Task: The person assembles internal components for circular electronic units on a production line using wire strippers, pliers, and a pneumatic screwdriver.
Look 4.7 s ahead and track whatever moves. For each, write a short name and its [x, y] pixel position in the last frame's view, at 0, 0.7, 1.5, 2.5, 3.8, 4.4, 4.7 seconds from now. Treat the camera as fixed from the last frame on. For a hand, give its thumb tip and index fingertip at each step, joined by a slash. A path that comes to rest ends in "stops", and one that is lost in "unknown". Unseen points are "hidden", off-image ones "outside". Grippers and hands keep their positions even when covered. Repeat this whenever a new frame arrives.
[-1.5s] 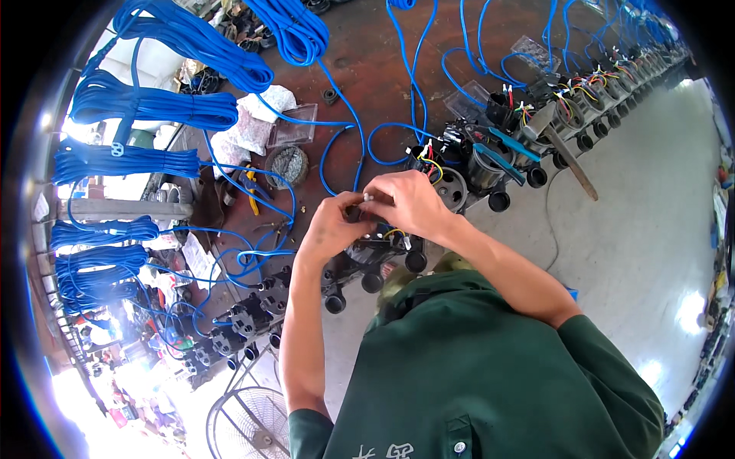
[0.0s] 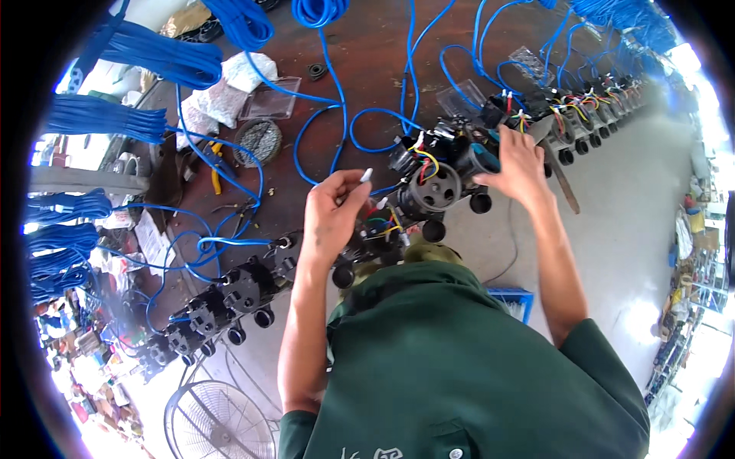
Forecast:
teal-handled crimping pliers: [480, 147] [375, 177] [359, 190] [374, 186] [366, 209] [364, 210] [362, 214]
black pump cap with wires: [363, 213] [346, 213] hidden [344, 206] [335, 238] [339, 238] [345, 240]
left hand: [366, 184]/[368, 177] [359, 196]/[358, 191] [354, 202]/[354, 193] [367, 222]/[366, 196] [355, 234]/[351, 225] stops
right hand: [482, 175]/[504, 128] [415, 206]/[411, 167] [401, 206]/[397, 183] [379, 207]/[385, 202] [399, 244]/[396, 203] [399, 244]/[398, 215] [391, 236]/[388, 216]

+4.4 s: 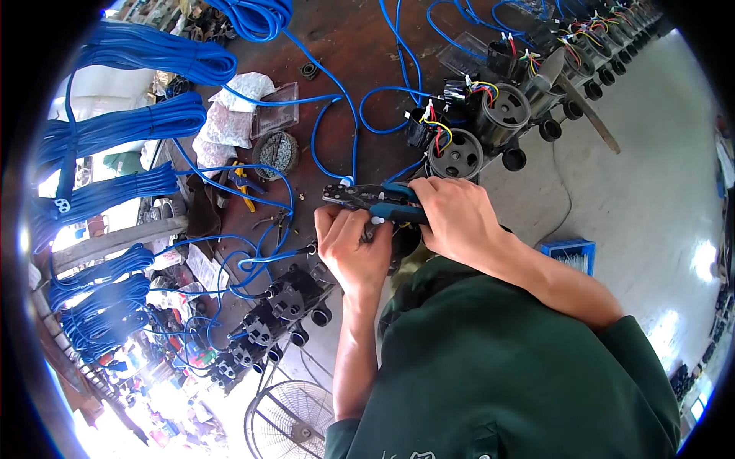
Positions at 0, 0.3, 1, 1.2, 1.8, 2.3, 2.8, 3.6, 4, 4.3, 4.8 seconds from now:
teal-handled crimping pliers: [379, 200] [380, 203] [490, 99] [485, 98] [495, 115] stops
hammer with wooden handle: [580, 103] [580, 103] [580, 103] [580, 103] [603, 148] [454, 291] [447, 286] [443, 277] [455, 197] [441, 192] [450, 199]
black pump cap with wires: [367, 229] [373, 231] [358, 165] [383, 165] stops
black pump cap with wires: hidden hidden [349, 245] [349, 245] [349, 245] [349, 245] [349, 245] [349, 245] [317, 217] [321, 226] [307, 233]
left hand: [379, 224]/[369, 216] [376, 222]/[369, 213] [348, 162]/[329, 145] [337, 176]/[313, 165] [410, 256]/[403, 262] [412, 247]/[409, 257] [414, 239]/[412, 250] [410, 244]/[412, 260] [323, 210]/[316, 206] [326, 219]/[321, 211] [283, 233]/[286, 226]
right hand: [430, 223]/[421, 194] [421, 216]/[414, 197] [496, 126]/[511, 90] [489, 140]/[514, 89] [590, 158]/[595, 174] [450, 271]/[451, 289] [440, 262]/[446, 282] [442, 265]/[448, 286] [456, 216]/[476, 202] [451, 208]/[454, 182] [345, 236]/[343, 214]

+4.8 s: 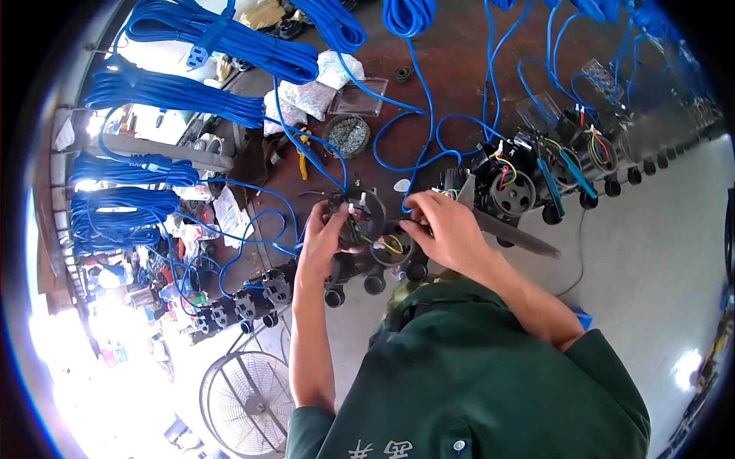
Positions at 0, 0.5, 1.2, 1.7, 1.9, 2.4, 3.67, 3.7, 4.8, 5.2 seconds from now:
teal-handled crimping pliers: [555, 170] [555, 170] [555, 170] hidden hidden hidden [489, 167] [481, 168] [401, 198] [444, 210]
black pump cap with wires: [361, 216] [364, 211] [362, 224] [369, 231] [363, 231] hidden [369, 227] [368, 228] [376, 230] [375, 232]
left hand: [343, 206]/[345, 202] [354, 226]/[341, 195] [353, 219]/[353, 219] [351, 223]/[360, 220] [348, 229]/[354, 224] [375, 227]/[372, 221] [357, 218]/[362, 220] [356, 218]/[361, 221] [366, 226]/[373, 222] [363, 228]/[369, 223]
right hand: [405, 228]/[411, 209] [372, 217]/[377, 207] [542, 187]/[577, 148] [520, 189]/[558, 169] [554, 183]/[576, 172] [537, 190]/[525, 185] [583, 273]/[454, 208] [563, 273]/[429, 230] [400, 245]/[404, 218] [463, 207]/[447, 210]

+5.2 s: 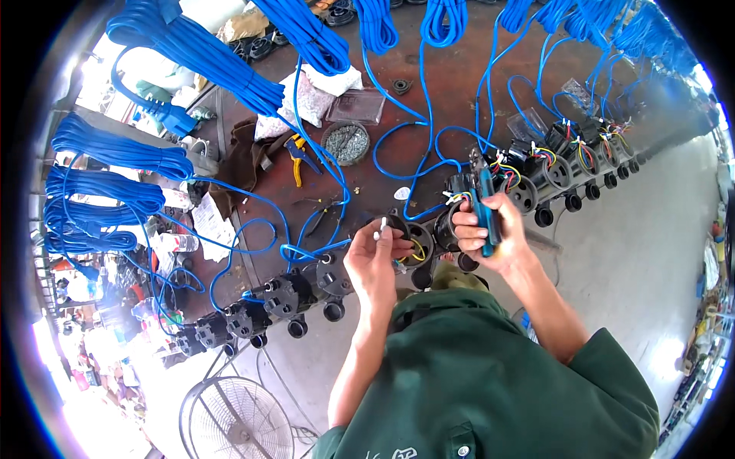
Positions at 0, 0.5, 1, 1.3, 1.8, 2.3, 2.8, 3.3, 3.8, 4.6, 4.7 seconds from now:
teal-handled crimping pliers: [483, 201] [414, 216] [396, 227] [394, 228] [396, 221] [422, 233] [427, 195] [396, 227] [391, 236] stops
black pump cap with wires: [392, 233] [377, 232] [373, 229] [370, 227] [367, 224] [384, 232] [381, 225] [376, 215] [374, 220] stops
left hand: [385, 227]/[388, 222] [391, 231]/[392, 228] [396, 236]/[397, 232] [395, 234]/[397, 231] [398, 230]/[397, 230] [380, 227]/[376, 231] [389, 225]/[393, 224] [391, 237]/[395, 244] [386, 243]/[394, 250] stops
right hand: [488, 203]/[472, 206] [451, 228]/[437, 200] [436, 238]/[428, 217] [440, 247]/[424, 211] [426, 227]/[427, 218] [417, 254]/[425, 259] [436, 225]/[440, 212] [441, 241]/[420, 206] [443, 242]/[415, 211] [435, 234]/[419, 219] [432, 235]/[419, 220]

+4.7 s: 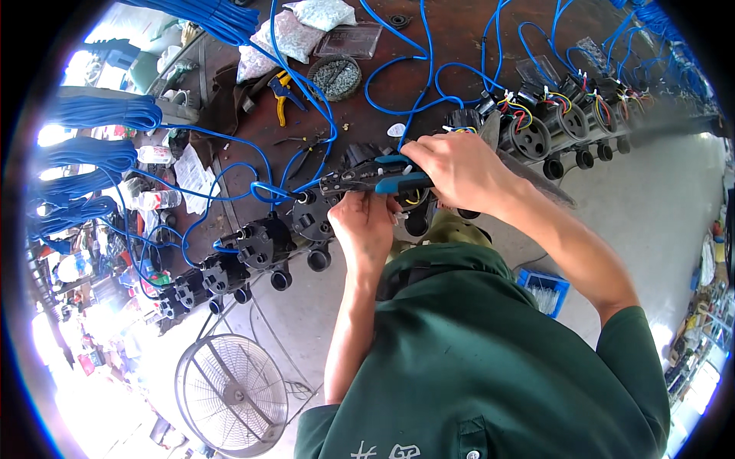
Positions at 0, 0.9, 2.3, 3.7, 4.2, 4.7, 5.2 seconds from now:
teal-handled crimping pliers: [379, 176] [395, 145] [526, 125] stops
hammer with wooden handle: [526, 171] hidden [513, 175] [415, 301] [439, 189] [441, 173] [442, 177]
black pump cap with wires: [362, 158] [372, 155] [383, 141] stops
black pump cap with wires: [314, 215] [314, 215] [314, 215] [314, 215] [310, 167] [283, 161] [283, 172]
left hand: [378, 185]/[388, 191] [396, 153]/[398, 160] [350, 156]/[343, 149] [389, 244]/[378, 264] [327, 175]/[324, 149] [269, 162]/[276, 138] [281, 181]/[280, 171]
right hand: [429, 172]/[415, 153] [424, 163]/[424, 150] [502, 184]/[514, 172] [414, 290]/[410, 308] [438, 204]/[454, 188] [444, 188]/[450, 168] [303, 167]/[317, 159]

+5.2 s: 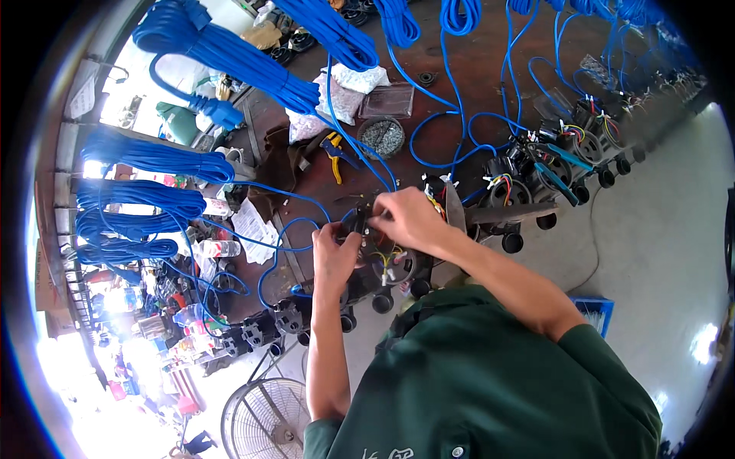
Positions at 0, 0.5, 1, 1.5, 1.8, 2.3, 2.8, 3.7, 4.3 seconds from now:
teal-handled crimping pliers: [551, 163] [551, 163] [551, 163] [549, 163] [556, 158] [463, 174] [371, 225] [359, 199] [343, 206]
black pump cap with wires: [354, 226] [371, 228] [375, 215] [367, 224] [372, 217] [363, 220] [363, 227] [380, 229] [380, 232]
left hand: [349, 234]/[345, 225] [373, 247]/[357, 210] [391, 242]/[379, 216] [374, 229]/[373, 227] [367, 230]/[361, 228] [366, 233]/[363, 227] [370, 239]/[376, 233] [384, 242]/[393, 246] [378, 249]/[387, 251]
right hand: [371, 222]/[382, 215] [374, 229]/[375, 218] [384, 228]/[387, 215] [550, 194]/[566, 142] [567, 181]/[570, 148] [469, 185]/[481, 170] [401, 229]/[393, 206] [376, 231]/[381, 221] [367, 241]/[370, 229]

